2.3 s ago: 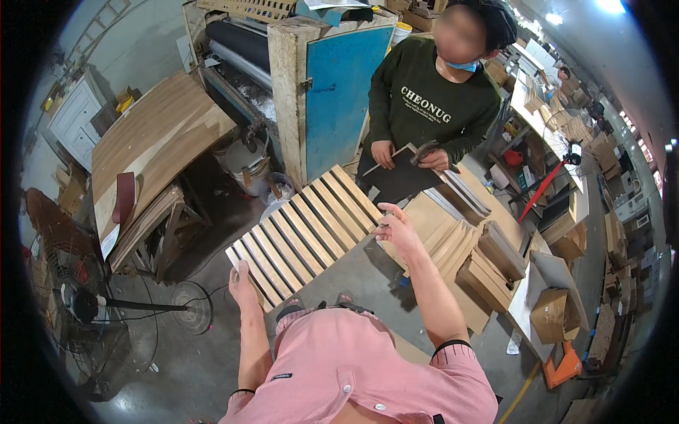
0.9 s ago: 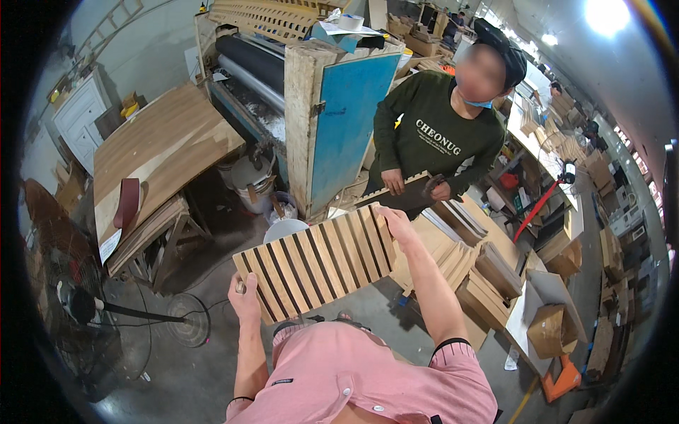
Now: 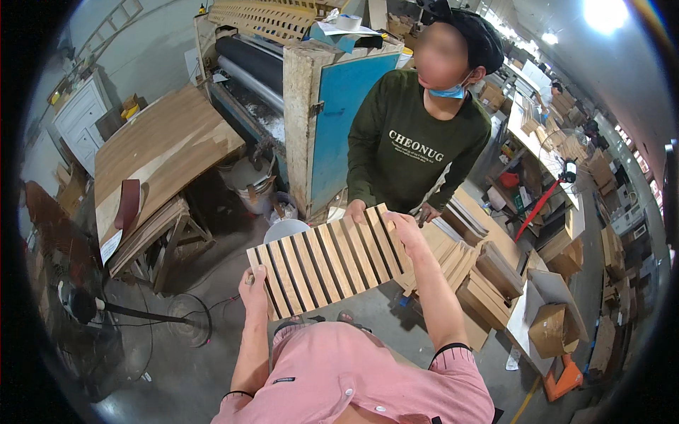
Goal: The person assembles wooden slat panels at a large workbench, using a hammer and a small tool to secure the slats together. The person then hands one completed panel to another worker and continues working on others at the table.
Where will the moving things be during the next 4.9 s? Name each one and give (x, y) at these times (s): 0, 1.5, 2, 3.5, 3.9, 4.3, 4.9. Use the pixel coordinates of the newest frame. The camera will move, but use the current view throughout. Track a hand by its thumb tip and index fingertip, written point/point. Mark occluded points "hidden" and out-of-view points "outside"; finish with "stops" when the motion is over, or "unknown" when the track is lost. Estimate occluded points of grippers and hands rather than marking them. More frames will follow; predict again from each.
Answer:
wooden slat panel with black backing: (328, 263) (343, 243) (369, 221) (412, 214) (469, 182) hidden hidden
small sanding block: (250, 279) (288, 284) (319, 258) (332, 306) hidden hidden hidden
left hand: (260, 267)/(263, 266) (297, 271)/(295, 272) (333, 250)/(325, 245) (342, 276)/(340, 279) (273, 359)/(270, 359) (271, 365)/(269, 364) (225, 405)/(230, 403)
right hand: (386, 213)/(380, 218) (407, 212)/(401, 204) (428, 208)/(428, 200) (442, 242)/(439, 242) (389, 337)/(385, 340) (368, 309)/(367, 310) (256, 307)/(260, 309)

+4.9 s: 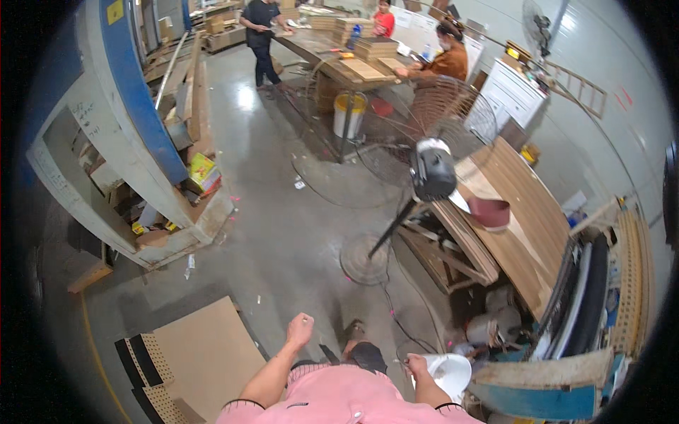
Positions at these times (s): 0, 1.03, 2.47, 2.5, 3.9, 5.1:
small sanding block: hidden (270, 152) (271, 63) (272, 63) (311, 51) (318, 57)
left hand: (311, 318)/(309, 320) (265, 139)/(268, 143) (273, 60)/(276, 63) (274, 60)/(277, 62) (306, 48)/(307, 52) (322, 26)/(323, 20)
right hand: (406, 356)/(404, 358) (265, 147)/(265, 152) (272, 60)/(272, 63) (273, 60)/(273, 63) (313, 50)/(313, 52) (322, 56)/(319, 58)

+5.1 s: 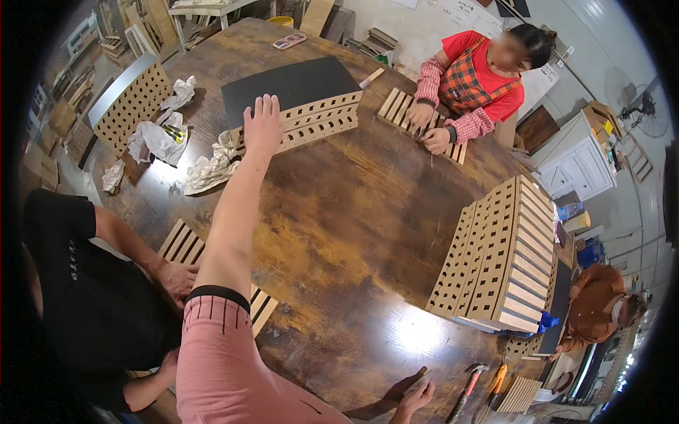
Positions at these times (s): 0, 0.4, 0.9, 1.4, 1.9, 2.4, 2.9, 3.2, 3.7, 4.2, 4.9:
wooden slat panel with black backing: (291, 89) (289, 94) (295, 175) (368, 380) (393, 375) (391, 387) stops
small sanding block: (417, 383) (417, 381) (416, 377) (440, 403) (436, 414) (462, 390) (426, 408) (440, 385) stops
left hand: (282, 126)/(273, 97) (271, 119)/(269, 103) (237, 182)/(229, 186) (354, 363)/(335, 360) (402, 362)/(406, 348) (423, 386)/(430, 370) (430, 383)/(435, 371) (430, 384)/(434, 373) (433, 384)/(436, 374) (431, 382)/(436, 373) (429, 378)/(432, 369)
right hand: (428, 380)/(421, 384) (426, 370)/(426, 366) (422, 374)/(419, 371) (448, 403)/(445, 396) (441, 415)/(442, 409) (466, 389)/(464, 384) (426, 411)/(432, 406) (443, 386)/(447, 382) (442, 385)/(445, 381) (446, 383)/(447, 379) (441, 383)/(442, 379)

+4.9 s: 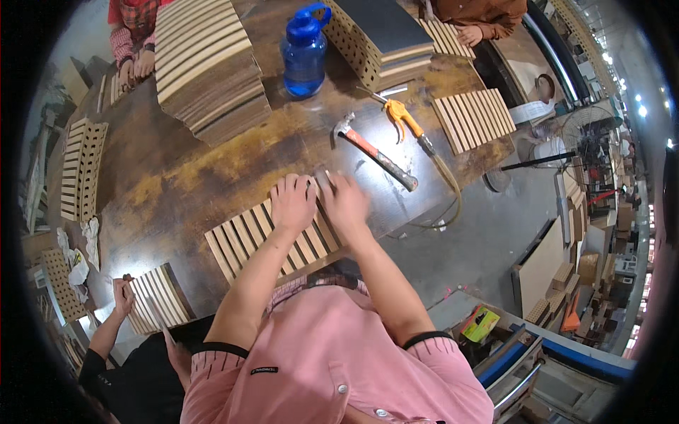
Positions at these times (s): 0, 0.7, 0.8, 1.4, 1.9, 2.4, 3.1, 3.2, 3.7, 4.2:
small sanding block: (324, 183) (328, 193) (345, 224) (331, 205) (331, 192) (321, 182) (353, 207) (354, 208) (356, 211) (347, 192)
left hand: (313, 189)/(308, 179) (308, 185)/(302, 177) (309, 187)/(303, 179) (300, 188)/(298, 178) (311, 189)/(307, 180) (309, 191)/(306, 180) (319, 186)/(314, 175) stops
right hand: (328, 183)/(330, 178) (327, 191)/(332, 186) (344, 222)/(348, 218) (333, 209)/(336, 203) (335, 195)/(337, 189) (326, 182)/(328, 176) (355, 215)/(356, 199) (356, 215)/(357, 199) (358, 218)/(359, 202) (350, 196)/(349, 181)

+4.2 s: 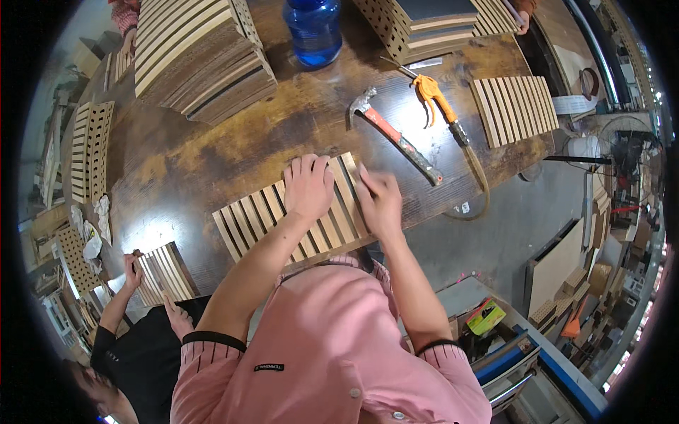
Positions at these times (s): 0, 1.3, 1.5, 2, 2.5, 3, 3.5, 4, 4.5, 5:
small sanding block: (359, 180) (371, 212) (364, 194) (350, 158) (415, 226) (380, 211) (362, 192) (365, 199) (366, 201) (378, 211)
left hand: (328, 173)/(326, 159) (327, 171)/(326, 159) (326, 169)/(325, 157) (325, 168)/(325, 155) (335, 162)/(333, 150) (341, 162)/(338, 151) (337, 165)/(338, 152) (334, 166)/(330, 140) (331, 163)/(325, 136) (332, 159)/(333, 142)
right hand: (362, 185)/(361, 168) (374, 221)/(376, 205) (367, 202)/(366, 185) (354, 165)/(353, 149) (418, 232)/(419, 219) (383, 215)/(386, 203) (367, 199)/(367, 185) (367, 205)/(366, 191) (368, 209)/(368, 192) (379, 217)/(384, 205)

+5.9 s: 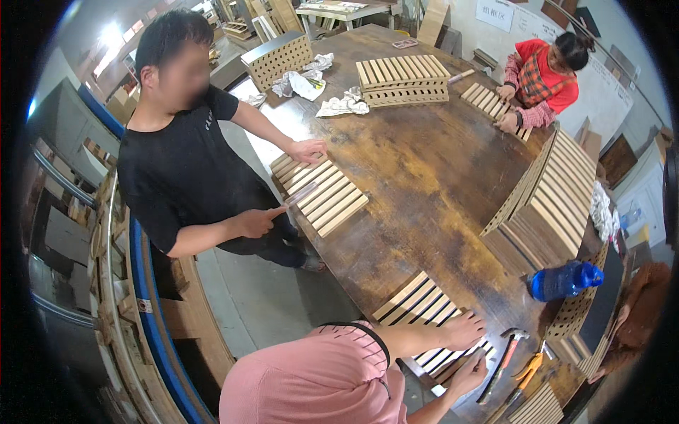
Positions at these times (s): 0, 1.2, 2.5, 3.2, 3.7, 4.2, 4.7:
small sanding block: (475, 364) hidden (445, 377) (465, 367) (479, 360) (489, 374) (498, 371)
left hand: (477, 339)/(477, 332) (476, 345)/(479, 335) (473, 335)/(471, 329) (463, 336)/(464, 333) (477, 338)/(477, 332) stops
right hand: (478, 354)/(481, 353) (479, 353)/(481, 354) (448, 377)/(456, 375) (452, 379)/(450, 380) (480, 354)/(489, 352) (489, 368)/(498, 367) (510, 367)/(514, 365)

